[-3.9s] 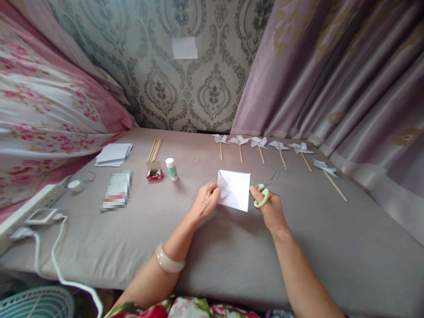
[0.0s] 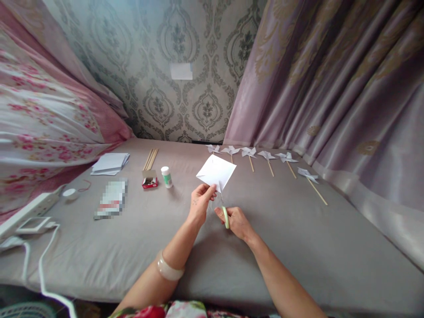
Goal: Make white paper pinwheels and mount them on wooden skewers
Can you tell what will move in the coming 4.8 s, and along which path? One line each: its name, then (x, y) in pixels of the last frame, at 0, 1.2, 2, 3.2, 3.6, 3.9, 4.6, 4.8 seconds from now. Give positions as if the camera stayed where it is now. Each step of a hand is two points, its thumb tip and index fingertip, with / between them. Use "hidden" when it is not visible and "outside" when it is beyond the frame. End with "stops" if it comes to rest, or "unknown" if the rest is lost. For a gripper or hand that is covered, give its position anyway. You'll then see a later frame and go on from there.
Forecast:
white paper square: (217, 172) (224, 175) (224, 176) (223, 176) (223, 176) (222, 176) (206, 176) (207, 176)
green-handled scissors: (224, 208) (226, 204) (227, 203) (225, 202) (225, 203) (224, 203) (243, 224) (258, 223)
left hand: (217, 186)/(214, 192) (223, 191)/(220, 198) (223, 191)/(220, 198) (223, 192)/(220, 198) (223, 191)/(220, 198) (220, 190)/(218, 197) (209, 185)/(206, 189) (211, 186)/(208, 189)
right hand: (215, 210)/(225, 224) (217, 209)/(224, 220) (216, 206)/(223, 220) (216, 206)/(224, 221) (216, 206)/(223, 221) (216, 206)/(223, 222) (240, 231)/(257, 238) (257, 228)/(273, 235)

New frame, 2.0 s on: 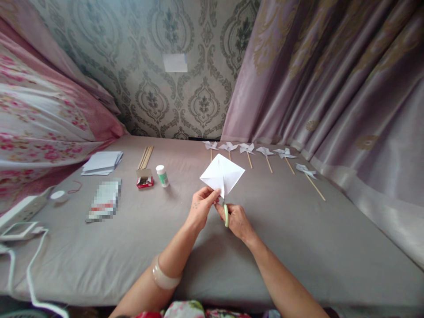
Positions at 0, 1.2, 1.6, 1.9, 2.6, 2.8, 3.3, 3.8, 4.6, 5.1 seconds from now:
white paper square: (222, 175) (222, 175) (222, 175) (221, 175) (205, 174) (207, 174) (217, 183) (218, 192) stops
green-handled scissors: (225, 204) (224, 204) (224, 204) (224, 204) (245, 221) (260, 219) (272, 222) (275, 223) (283, 220) (279, 218)
left hand: (222, 190)/(219, 197) (221, 191)/(218, 197) (221, 190)/(218, 197) (218, 189)/(216, 196) (207, 184)/(203, 188) (208, 185)/(206, 188) (210, 190)/(210, 193) (210, 193)/(208, 195) (188, 182)/(187, 184) (169, 179)/(162, 176)
right hand: (215, 205)/(222, 220) (214, 206)/(222, 220) (214, 205)/(222, 221) (214, 205)/(222, 221) (239, 230)/(256, 236) (256, 226)/(272, 232) (269, 231)/(281, 236) (273, 228)/(283, 240) (281, 226)/(287, 236) (277, 224)/(285, 236)

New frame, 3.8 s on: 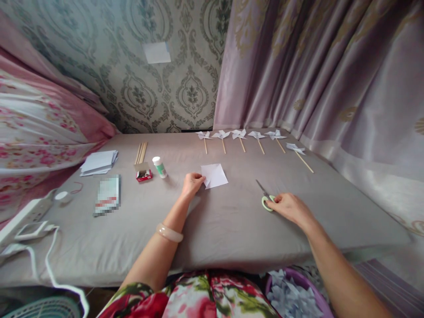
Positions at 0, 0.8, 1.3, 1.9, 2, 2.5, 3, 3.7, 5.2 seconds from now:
green and white glue stick: (160, 167) (160, 167) (159, 166) (175, 163) (188, 164) (213, 171) (236, 158) (219, 162) (213, 163)
left hand: (206, 178)/(205, 180) (185, 170)/(184, 172) (166, 170)/(159, 167) (182, 167)/(178, 165) (195, 169)/(192, 167) (219, 175)/(218, 173) (220, 190)/(218, 181) (218, 189)/(217, 184) (216, 186)/(214, 182)
right hand: (266, 201)/(275, 210) (273, 199)/(279, 207) (270, 197)/(278, 208) (251, 186)/(253, 194) (240, 184)/(239, 186) (217, 181)/(219, 174) (241, 158)/(245, 159) (216, 159)/(217, 156) (210, 167)/(211, 165)

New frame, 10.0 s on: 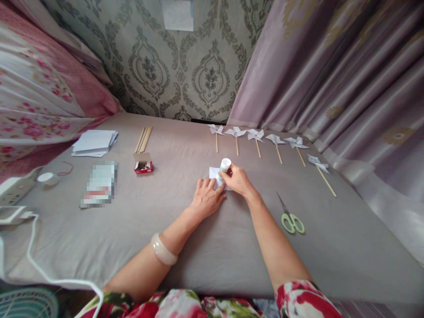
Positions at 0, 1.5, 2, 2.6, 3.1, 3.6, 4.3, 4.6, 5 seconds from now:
green and white glue stick: (225, 167) (224, 167) (239, 158) (240, 145) (195, 163) (159, 163) stops
left hand: (225, 196)/(225, 185) (224, 195)/(226, 186) (221, 189)/(221, 187) (236, 164)/(227, 147) (204, 169)/(198, 161) (167, 166)/(164, 161) (167, 162)/(160, 159) stops
right hand: (222, 172)/(223, 171) (221, 172)/(223, 169) (236, 157)/(239, 152) (249, 142)/(245, 146) (220, 165)/(216, 176) (210, 198)/(211, 200) (211, 199)/(210, 200) (214, 197)/(214, 200) (231, 184)/(230, 187)

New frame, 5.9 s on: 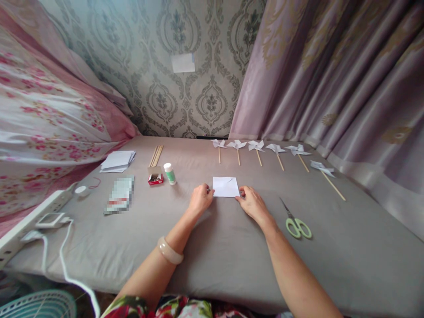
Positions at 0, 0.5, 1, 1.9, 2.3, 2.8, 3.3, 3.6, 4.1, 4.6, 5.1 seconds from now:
left hand: (213, 190)/(211, 189) (214, 192)/(213, 191) (215, 193)/(214, 192) (212, 192)/(212, 193) (215, 199)/(218, 198) (216, 201)/(219, 200) (215, 200)/(220, 200) (216, 199)/(219, 200) (217, 198)/(220, 199) (219, 197)/(222, 199) (221, 197)/(222, 198)
right hand: (238, 197)/(238, 191) (239, 195)/(237, 191) (228, 196)/(226, 191) (229, 196)/(228, 198) (229, 203)/(228, 206) (223, 207)/(223, 205) (225, 203)/(224, 205) (226, 199)/(224, 201) stops

